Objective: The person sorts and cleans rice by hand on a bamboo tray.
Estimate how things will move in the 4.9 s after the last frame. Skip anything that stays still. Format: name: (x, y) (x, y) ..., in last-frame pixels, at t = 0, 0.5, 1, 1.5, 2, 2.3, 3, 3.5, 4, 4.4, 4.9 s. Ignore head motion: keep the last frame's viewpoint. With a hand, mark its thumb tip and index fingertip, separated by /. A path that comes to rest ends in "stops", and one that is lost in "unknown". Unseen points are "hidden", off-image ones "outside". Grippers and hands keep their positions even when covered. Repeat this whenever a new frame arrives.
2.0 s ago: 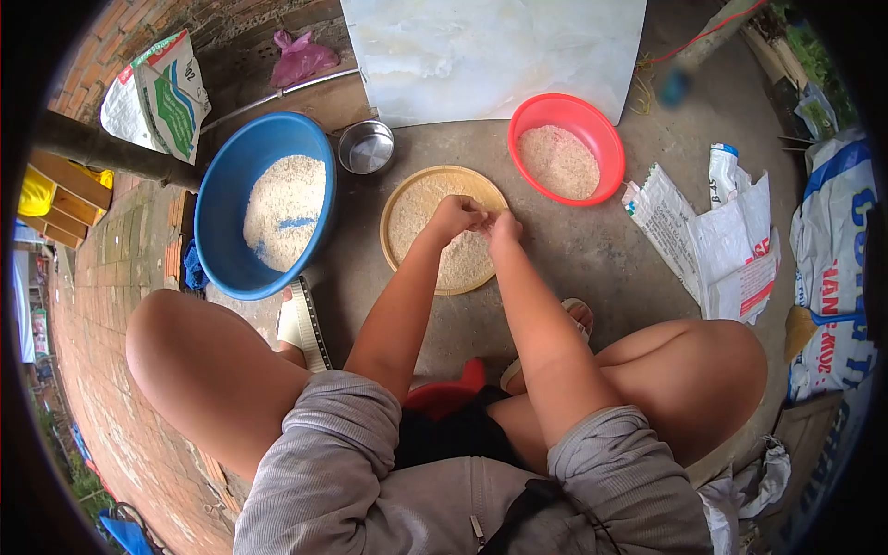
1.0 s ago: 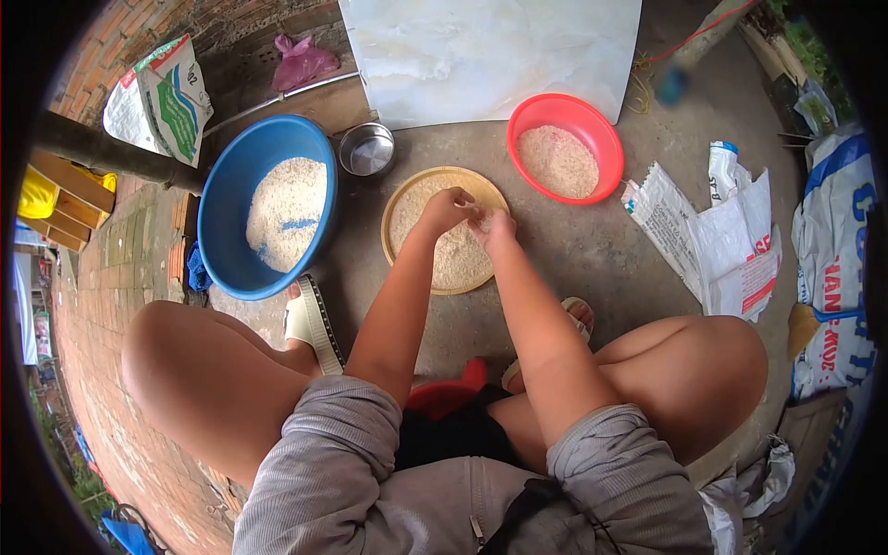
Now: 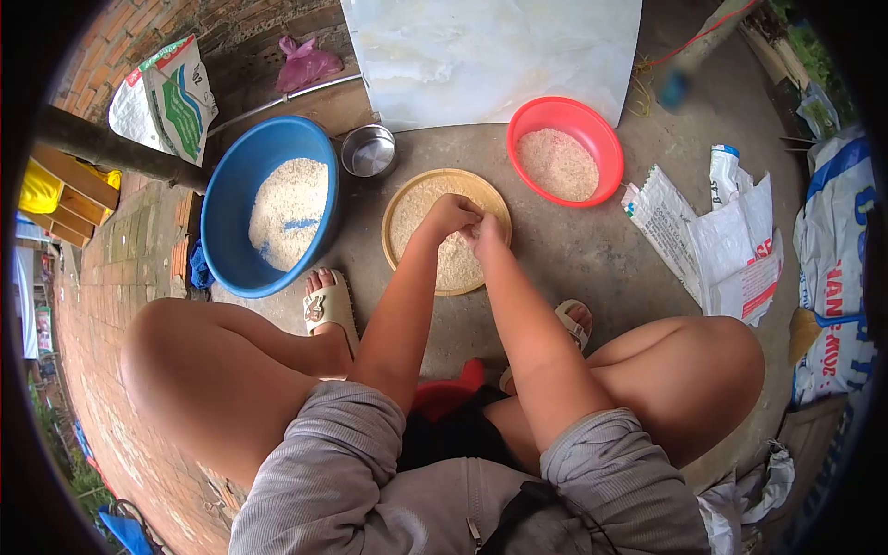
left hand: (480, 220)/(480, 217) (464, 235)/(462, 230) (467, 217)/(463, 216) (464, 186)/(462, 191) (435, 212)/(455, 209) (434, 207)/(444, 200) (442, 203)/(454, 201) (423, 197)/(422, 199) (375, 158)/(380, 169) (433, 211)/(434, 212) (431, 217)/(432, 215)
right hand: (482, 216)/(471, 212) (489, 217)/(480, 215) (492, 217)/(481, 213) (491, 204)/(478, 206) (470, 202)/(457, 207) (435, 207)/(439, 213) (439, 209)/(441, 196) (460, 234)/(476, 204) (460, 232)/(476, 204) (463, 231)/(476, 204) (475, 228)/(476, 210)

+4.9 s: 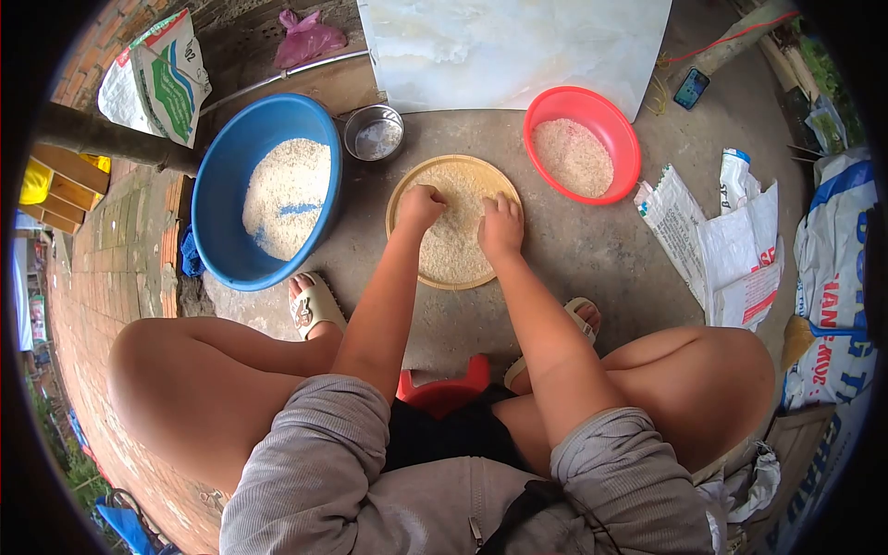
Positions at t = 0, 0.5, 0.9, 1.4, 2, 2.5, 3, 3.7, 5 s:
left hand: (440, 207)/(440, 204) (466, 230)/(467, 225) (458, 202)/(465, 202) (432, 199)/(444, 202) (426, 201)/(440, 201) (445, 199)/(462, 201) (438, 199)/(454, 198) (438, 185)/(446, 191) (385, 183)/(383, 193)
right hand: (486, 220)/(488, 201) (487, 214)/(488, 208) (470, 206)/(466, 199) (464, 225)/(460, 217) (472, 229)/(469, 228) (460, 217)/(460, 214) (481, 217)/(475, 205) (445, 252)/(453, 247) (412, 255)/(408, 227)

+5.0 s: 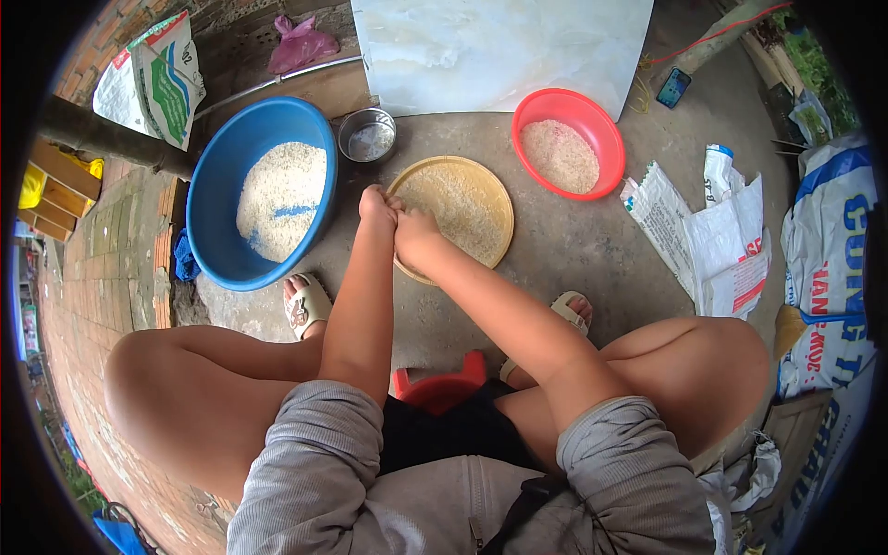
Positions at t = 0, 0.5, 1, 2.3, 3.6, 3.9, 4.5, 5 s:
round bamboo tray of rice: (448, 221) (448, 221) (448, 221) (448, 221) (434, 218) (396, 227) (402, 116) (181, 71)
left hand: (378, 183)/(377, 193) (366, 175)/(372, 180) (398, 186)/(414, 185) (416, 191)/(434, 191) (370, 239)/(375, 241) (329, 251)/(331, 258) (280, 122)/(301, 147) (86, 126)/(92, 156)
right hand: (407, 251)/(402, 225) (405, 233)/(396, 219) (463, 225)/(458, 219) (422, 199)/(418, 197) (490, 192)/(498, 188) (447, 186)/(456, 187) (496, 43)/(479, 50) outside

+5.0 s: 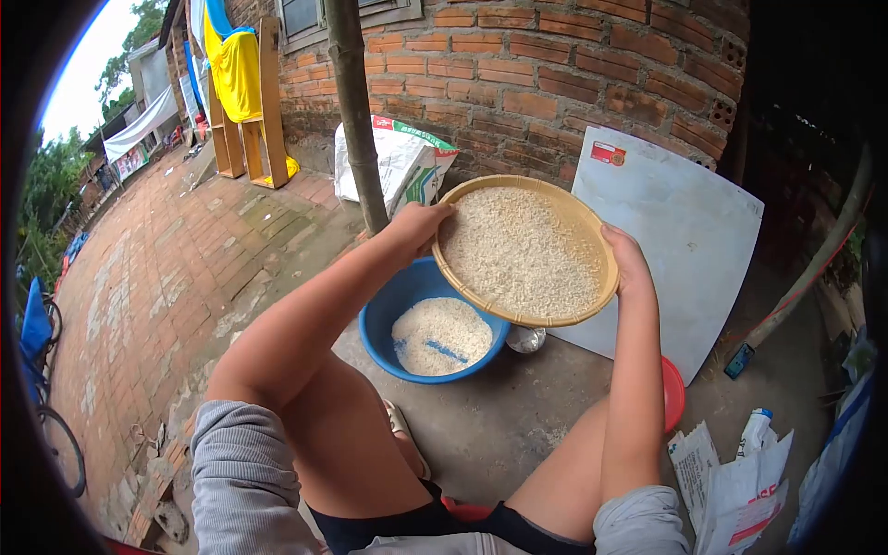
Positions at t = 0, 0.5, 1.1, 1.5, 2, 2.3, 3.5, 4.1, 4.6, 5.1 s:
round bamboo tray of rice: (524, 250) (492, 292) (492, 232) (524, 262) (499, 274) (498, 275) (514, 306) (557, 330) (567, 334) (570, 349)
left hand: (451, 206)/(443, 226) (429, 255)/(419, 274) (416, 198)/(418, 216) (458, 223)/(453, 240) (441, 239)/(438, 256) (436, 250)/(433, 265) (476, 252)/(468, 251) (584, 352)/(598, 331) (569, 306)/(561, 281) (584, 349)/(586, 341)
right hand: (599, 227)/(583, 229) (567, 273)/(554, 259) (576, 197)/(561, 200) (590, 250)/(590, 261) (567, 262)/(564, 278) (560, 250)/(560, 262) (583, 295)/(576, 303) (622, 330)/(613, 336) (632, 335)/(623, 339) (629, 351)/(622, 355)

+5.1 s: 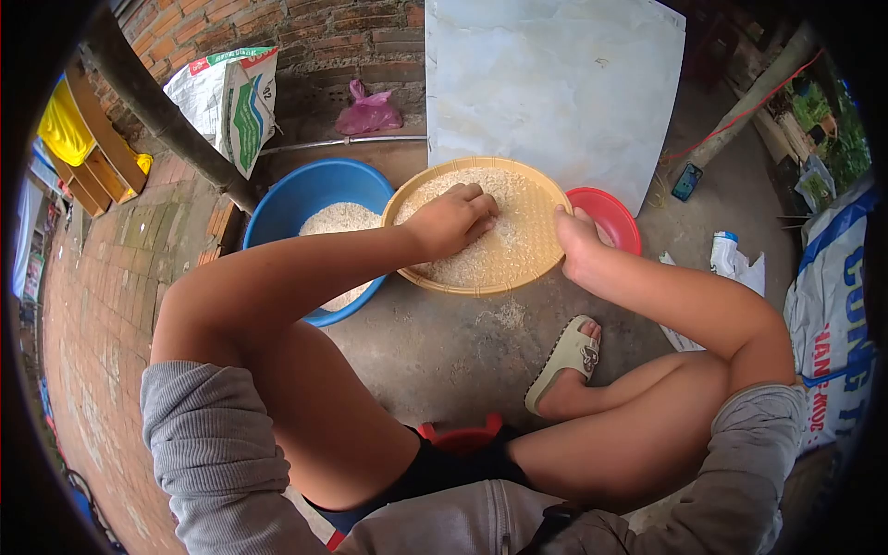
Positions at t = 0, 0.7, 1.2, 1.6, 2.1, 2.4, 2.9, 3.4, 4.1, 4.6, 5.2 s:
round bamboo tray of rice: (477, 225) (485, 193) (496, 186) (529, 158) (542, 171) (548, 170) (540, 171) (502, 171) (425, 214) (453, 231) (456, 218)
left hand: (494, 224)/(493, 211) (432, 165)/(426, 183) (451, 174)/(443, 181) (416, 160)/(411, 164) (435, 166)/(437, 175) (418, 164)/(424, 167) (424, 157)/(421, 164) (421, 135)/(419, 156) (349, 181)/(356, 195) (380, 205)/(378, 222) (386, 200)/(381, 210)
right hand: (559, 205)/(550, 211) (562, 190)/(555, 195) (571, 176)/(569, 182) (599, 142)/(594, 147) (604, 151)/(600, 158) (606, 150)/(606, 158) (595, 148)/(597, 156) (565, 145)/(560, 152) (506, 184)/(502, 199) (529, 207)/(530, 222) (529, 195)/(528, 206)

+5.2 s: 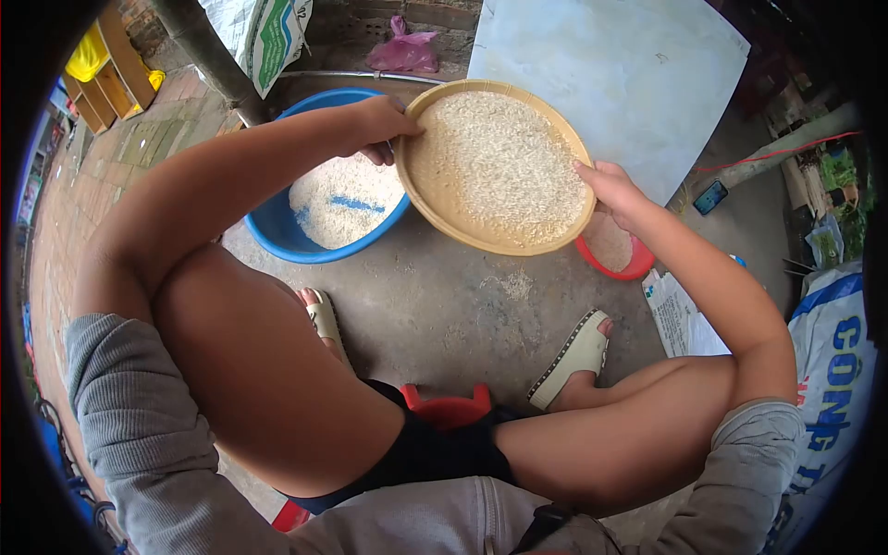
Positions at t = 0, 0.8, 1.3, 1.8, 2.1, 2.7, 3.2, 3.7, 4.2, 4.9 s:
round bamboo tray of rice: (495, 166) (485, 169) (487, 177) (463, 146) (482, 150) (451, 132) (374, 93) (371, 83) (351, 91) (393, 102)
left hand: (423, 129)/(413, 140) (412, 105)/(419, 113) (421, 103)/(430, 113) (381, 97)/(393, 105) (399, 98)/(410, 108) (365, 95)/(374, 103) (286, 88)/(297, 94) (282, 80)/(295, 88) (270, 91)/(282, 97) (309, 78)/(321, 87)
right hand: (575, 161)/(570, 174) (578, 137)/(588, 135) (538, 139)/(521, 129) (543, 193)/(534, 178) (555, 186)/(552, 178) (536, 158)/(533, 151) (490, 140)/(489, 137) (475, 107)/(480, 109) (449, 120)/(456, 118) (487, 56)/(467, 77)

